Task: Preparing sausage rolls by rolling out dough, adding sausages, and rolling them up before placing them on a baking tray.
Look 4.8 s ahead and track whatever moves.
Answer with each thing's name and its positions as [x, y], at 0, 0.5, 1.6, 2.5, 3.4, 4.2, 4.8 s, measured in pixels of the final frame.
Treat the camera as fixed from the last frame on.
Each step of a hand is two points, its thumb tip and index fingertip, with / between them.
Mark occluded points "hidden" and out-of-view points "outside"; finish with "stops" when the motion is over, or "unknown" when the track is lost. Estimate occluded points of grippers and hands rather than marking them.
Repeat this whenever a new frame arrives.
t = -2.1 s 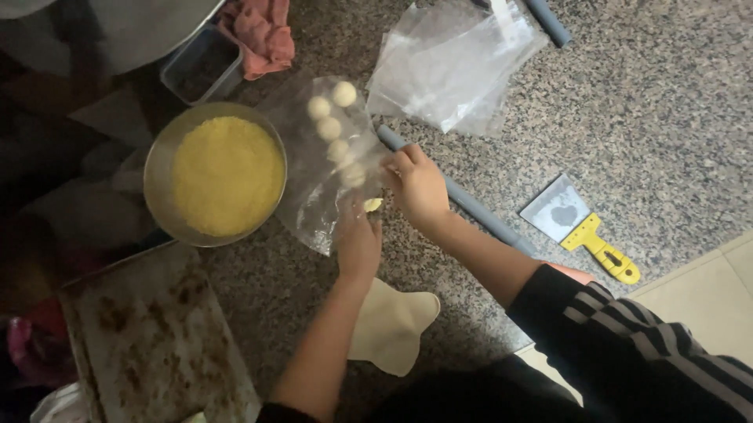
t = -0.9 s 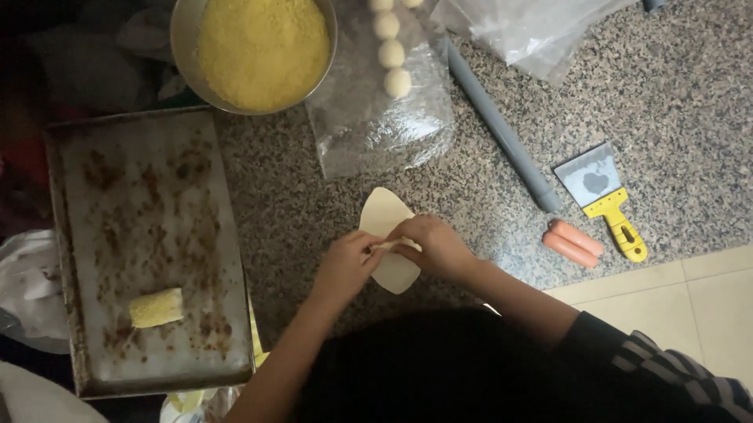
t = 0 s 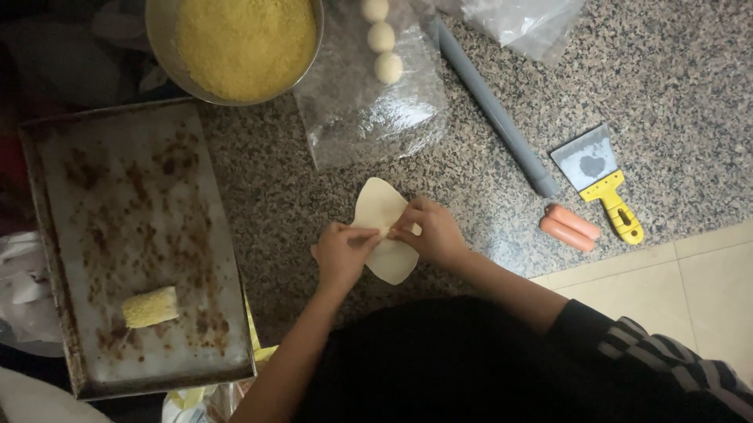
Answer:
pair of pink sausages: [569, 227] [569, 227] [569, 227] [559, 229] [389, 232] stops
left hand: [379, 236]/[376, 233] [380, 249]/[390, 225] [393, 266]/[401, 233] [371, 254]/[376, 228] [382, 235]/[365, 224] [389, 235]/[385, 229] [378, 216]/[390, 215]
right hand: [392, 235]/[399, 228] [407, 226]/[403, 219] [462, 247]/[455, 233] [556, 244]/[576, 230] [394, 228]/[401, 217] [404, 237]/[397, 224] [381, 184]/[381, 176]

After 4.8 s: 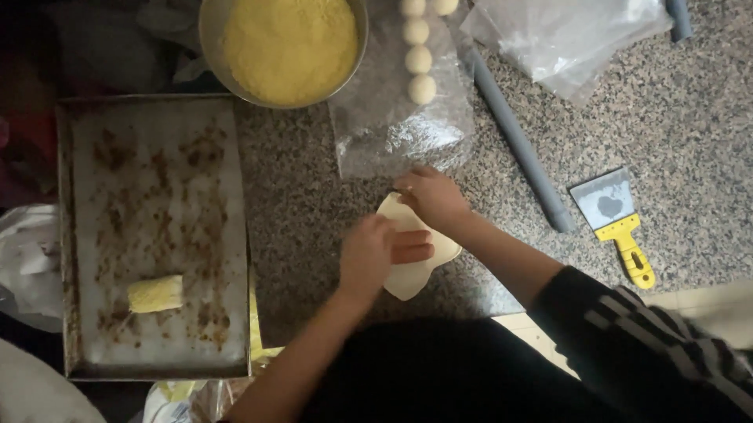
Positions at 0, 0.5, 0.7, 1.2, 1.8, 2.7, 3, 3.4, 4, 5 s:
left hand: [396, 229]/[407, 229] [387, 206]/[386, 203] [390, 211]/[390, 200] [375, 186]/[376, 181] [382, 237]/[385, 234] [392, 290]/[391, 280] [409, 266]/[406, 225] [412, 269]/[400, 227] [409, 267]/[405, 232] [401, 271]/[379, 226]
right hand: [401, 197]/[401, 190] [399, 203]/[404, 196] [401, 216]/[404, 199] [407, 175]/[405, 178] [426, 234]/[430, 231] [432, 266]/[434, 257] [421, 270]/[418, 225] [421, 269]/[410, 219] [414, 273]/[410, 231] [418, 284]/[432, 227]

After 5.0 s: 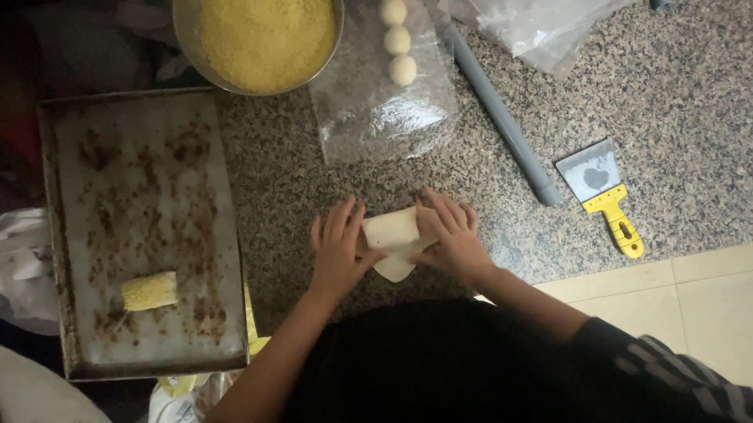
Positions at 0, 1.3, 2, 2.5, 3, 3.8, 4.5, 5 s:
flattened dough sheet: [393, 237] [396, 240] [398, 241] [395, 236] [408, 226] stops
left hand: [389, 252]/[365, 209] [387, 269]/[386, 270] [389, 282]/[394, 274] [380, 256]/[381, 247] [404, 223]/[410, 207] [425, 251]/[420, 209] [437, 245]/[436, 200] [437, 240]/[431, 197]
right hand: [407, 265]/[418, 208] [409, 277]/[407, 268] [426, 273]/[427, 269] [418, 240]/[419, 239] [417, 188]/[420, 192] [423, 255]/[438, 234] [441, 251]/[460, 227] [431, 248]/[453, 218]

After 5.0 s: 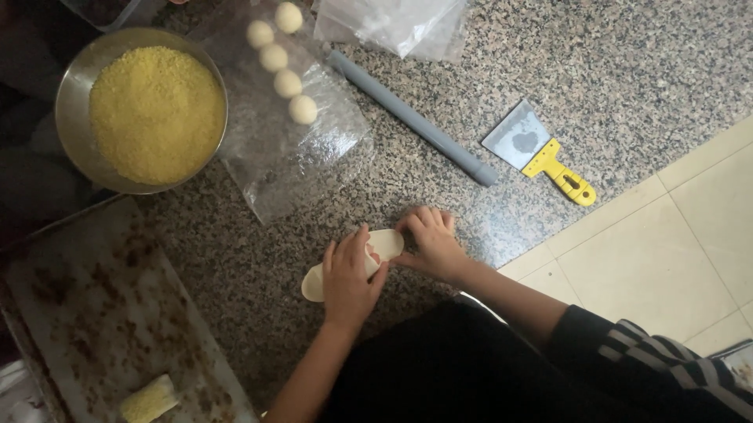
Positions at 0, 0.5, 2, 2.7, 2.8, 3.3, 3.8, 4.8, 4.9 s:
left hand: [386, 262]/[364, 224] [391, 264]/[365, 219] [389, 236]/[386, 227] [372, 231]/[368, 226] [372, 232]/[369, 227] [380, 227]/[383, 219] [396, 236]/[389, 231] [388, 237]/[391, 232] [388, 226]/[394, 223]
right hand: [388, 269]/[399, 231] [388, 267]/[389, 217] [390, 255]/[409, 246] [383, 257]/[403, 263] [385, 257]/[405, 263] [389, 251]/[403, 253] [393, 250]/[406, 242] [394, 250]/[399, 253] [400, 244]/[404, 247]

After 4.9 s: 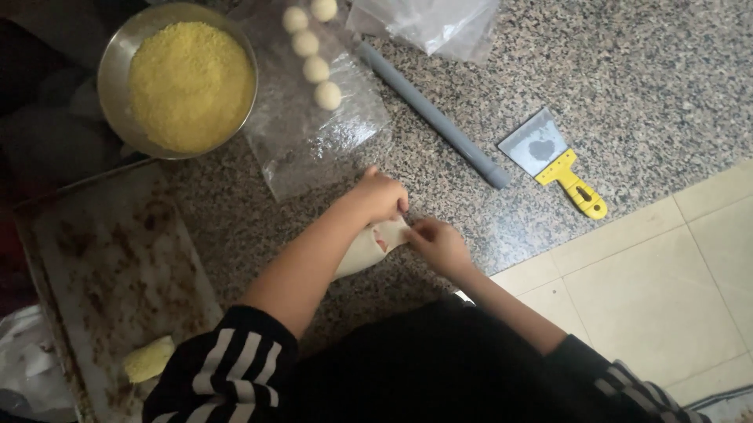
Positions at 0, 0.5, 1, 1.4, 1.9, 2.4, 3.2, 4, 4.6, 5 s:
flattened dough sheet: [366, 248] [349, 252] [359, 241] [341, 249] [329, 263] [343, 258] [337, 266] [338, 259] [333, 264] [342, 260]
left hand: [396, 218]/[402, 215] [377, 224]/[376, 225] [351, 255]/[367, 234] [376, 279]/[375, 238] [303, 299]/[306, 286] [351, 298]/[337, 286] [337, 310]/[319, 290] [295, 291]/[294, 286] [296, 298]/[297, 299] [338, 288]/[337, 285]
right hand: [406, 234]/[409, 238] [385, 259]/[393, 257] [363, 275]/[374, 264] [405, 267]/[396, 260] [344, 254]/[325, 239] [320, 234]/[319, 243] [325, 244]/[322, 245] [304, 248]/[300, 247] [286, 269]/[290, 257] [327, 250]/[326, 240]

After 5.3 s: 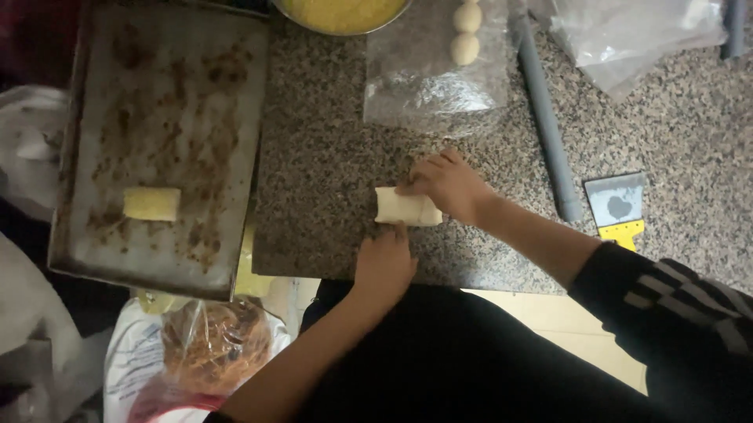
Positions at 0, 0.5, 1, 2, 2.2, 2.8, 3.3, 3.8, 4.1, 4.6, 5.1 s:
flattened dough sheet: [408, 207] [422, 204] [417, 211] [443, 203] [431, 198] [438, 200] [431, 204] [435, 203] [440, 215] [346, 105] outside
left hand: [413, 255]/[401, 225] [422, 218]/[414, 177] [406, 234]/[406, 192] [440, 185]/[428, 144] [464, 198]/[452, 150] [452, 196]/[448, 175] [444, 170]/[435, 172] [444, 177]/[430, 169] [439, 232]/[427, 204] [335, 83]/[363, 85] outside
right hand: [420, 187]/[406, 190] [423, 218]/[417, 180] [421, 228]/[422, 192] [473, 216]/[482, 172] [485, 206]/[506, 165] [459, 233]/[452, 226] [466, 224]/[450, 225] [464, 223]/[452, 222] [466, 226]/[457, 215] [484, 176]/[493, 156] [476, 172]/[489, 149]

